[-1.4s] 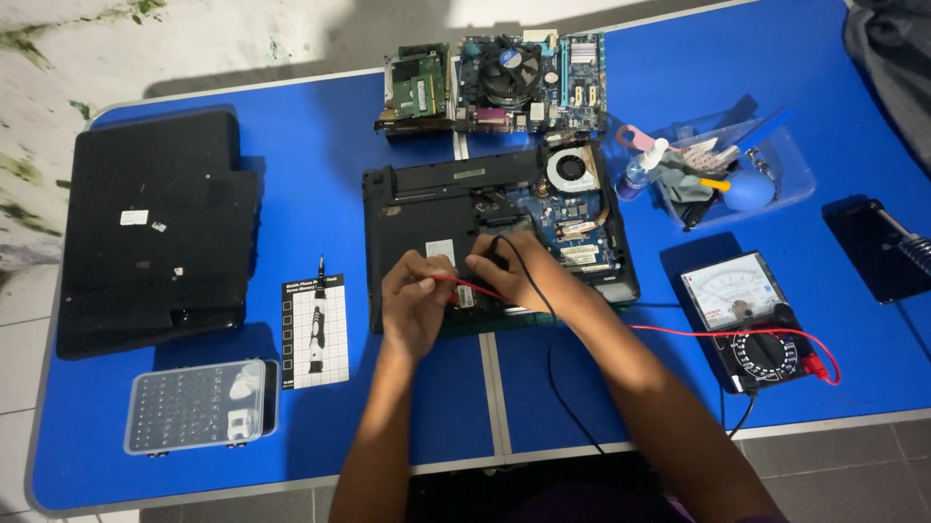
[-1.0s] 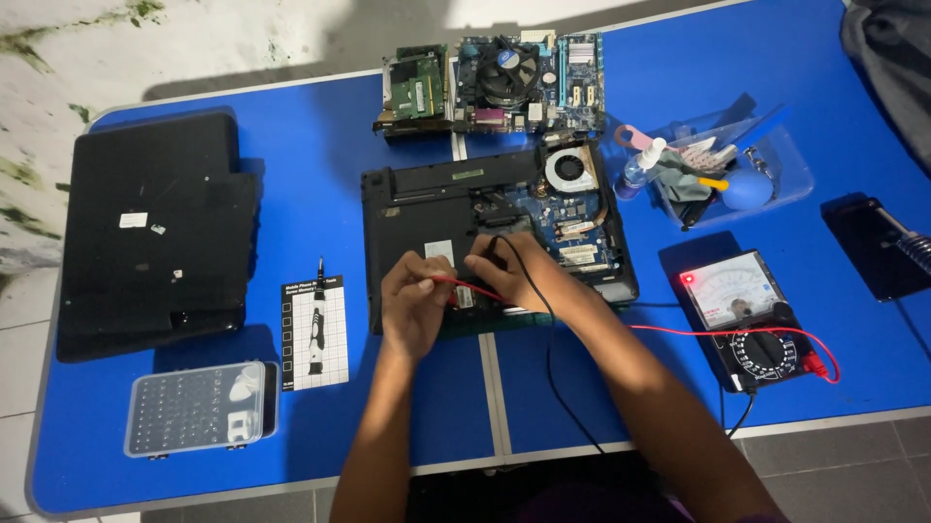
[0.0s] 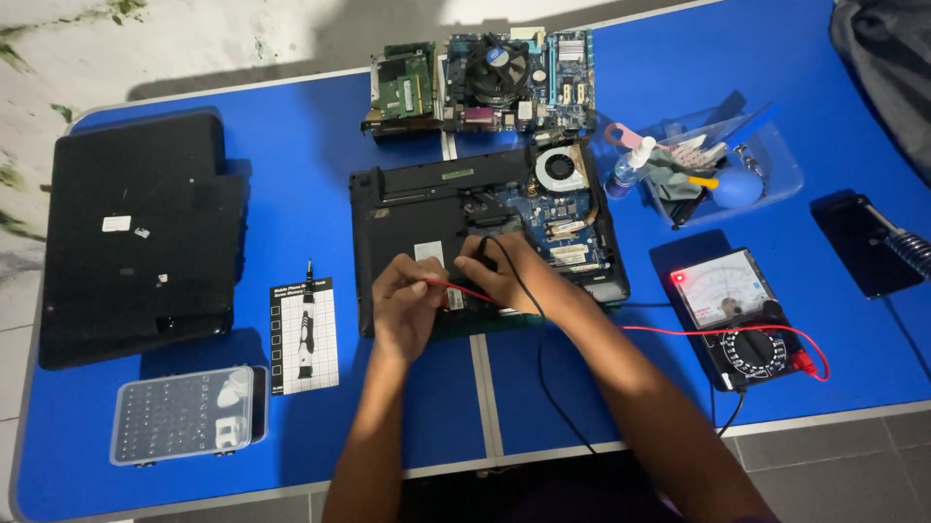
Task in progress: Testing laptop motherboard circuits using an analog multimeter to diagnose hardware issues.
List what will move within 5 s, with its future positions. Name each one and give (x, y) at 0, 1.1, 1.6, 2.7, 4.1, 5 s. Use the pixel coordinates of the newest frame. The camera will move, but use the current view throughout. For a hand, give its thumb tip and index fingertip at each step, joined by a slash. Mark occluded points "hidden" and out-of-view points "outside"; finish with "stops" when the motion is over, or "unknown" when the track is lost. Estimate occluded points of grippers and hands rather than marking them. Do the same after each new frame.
right hand: (458, 254)/(467, 275) (456, 253)/(461, 274) (456, 253)/(460, 271) (448, 260)/(458, 265) (450, 266)/(461, 277) (443, 271)/(461, 291)

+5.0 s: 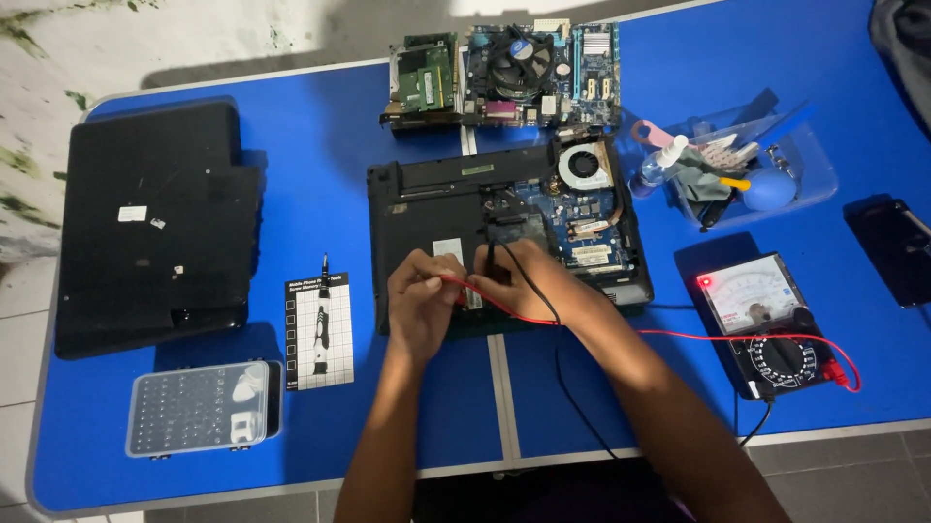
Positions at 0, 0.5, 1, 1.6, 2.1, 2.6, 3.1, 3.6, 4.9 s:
right hand: (465, 271)/(483, 291) (467, 265)/(481, 282) (468, 268)/(483, 283) (467, 269)/(482, 286) (469, 267)/(482, 285) (471, 264)/(479, 282) (472, 266)/(480, 280) (471, 263)/(479, 277) (473, 259)/(479, 272)

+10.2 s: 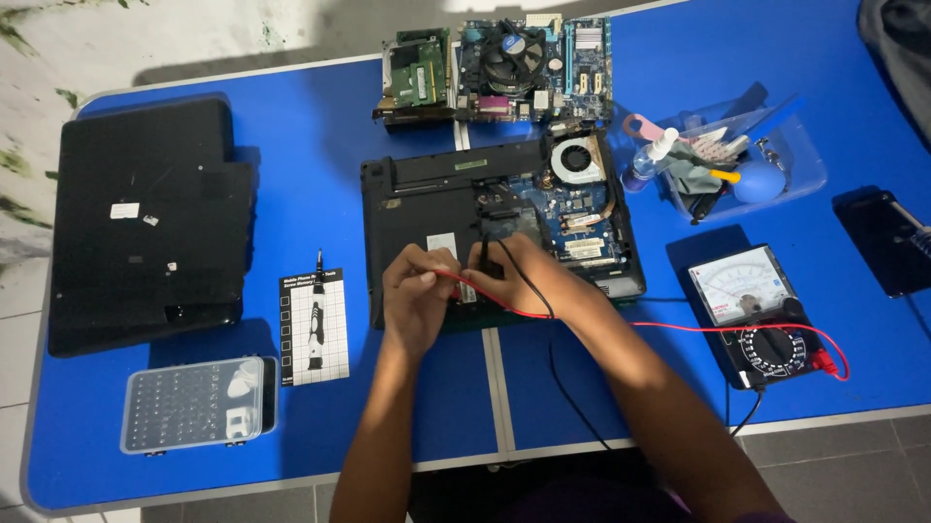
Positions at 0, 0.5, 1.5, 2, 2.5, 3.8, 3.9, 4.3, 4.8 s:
red multimeter probe: (447, 273) (446, 273) (445, 273) (449, 271) (483, 232) (490, 240) stops
black multimeter probe: (484, 256) (483, 254) (485, 249) (506, 232) (571, 182) (530, 222) stops
left hand: (435, 275)/(446, 273) (434, 273)/(445, 274) (434, 273)/(445, 275) (439, 270)/(451, 270) (462, 226)/(476, 228) (479, 242)/(490, 241) stops
right hand: (459, 267)/(479, 288) (459, 262)/(479, 284) (461, 259)/(475, 279) (480, 242)/(485, 256) (541, 187)/(544, 206) (500, 231)/(508, 235) stops

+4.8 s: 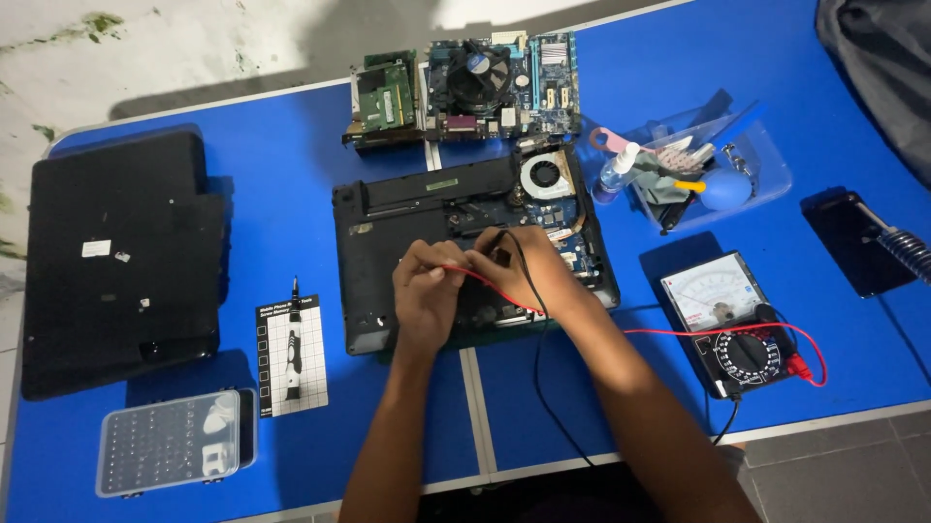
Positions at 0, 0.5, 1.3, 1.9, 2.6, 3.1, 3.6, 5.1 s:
red multimeter probe: (452, 269) (454, 267) (466, 289) (474, 296) (497, 300) (498, 300) (497, 300) (468, 294)
black multimeter probe: (493, 245) (494, 245) (522, 232) (522, 235) (546, 233) (543, 233) (542, 234) (522, 265)
left hand: (440, 269)/(453, 268) (445, 266)/(455, 263) (449, 287)/(460, 287) (453, 287)/(458, 286) (480, 293)/(485, 295) (480, 295)/(487, 298) (477, 296)/(484, 295) (452, 289)/(463, 286)
right hand: (461, 254)/(472, 260) (465, 253)/(473, 260) (507, 237)/(515, 250) (510, 244)/(529, 266) (527, 234)/(537, 250) (523, 235)/(536, 252) (523, 235)/(534, 253) (509, 279)/(520, 291)

